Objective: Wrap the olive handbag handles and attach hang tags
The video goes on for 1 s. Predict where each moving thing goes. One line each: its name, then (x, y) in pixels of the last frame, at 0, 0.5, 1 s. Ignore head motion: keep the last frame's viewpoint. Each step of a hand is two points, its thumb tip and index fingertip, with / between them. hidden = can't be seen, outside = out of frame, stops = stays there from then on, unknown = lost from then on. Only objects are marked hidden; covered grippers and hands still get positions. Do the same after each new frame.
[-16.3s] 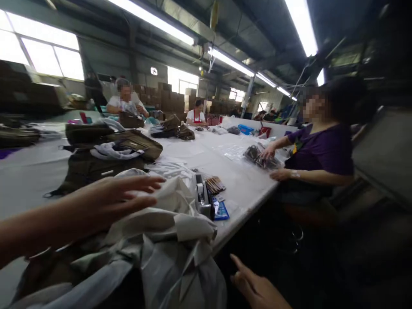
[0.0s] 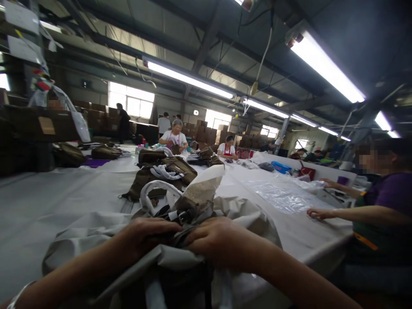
gray stuffing paper sheet: (177, 240) (169, 246) (170, 240)
right hand: (198, 252)/(191, 259) (195, 227)/(179, 208) (199, 220)/(193, 215)

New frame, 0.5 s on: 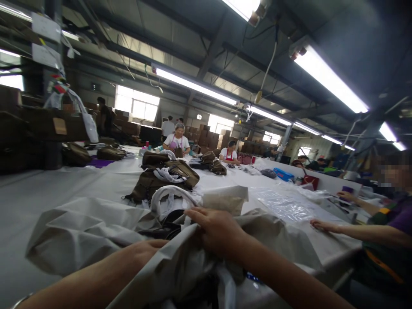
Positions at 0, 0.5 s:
right hand: (199, 230)/(183, 211) (203, 224)/(197, 219)

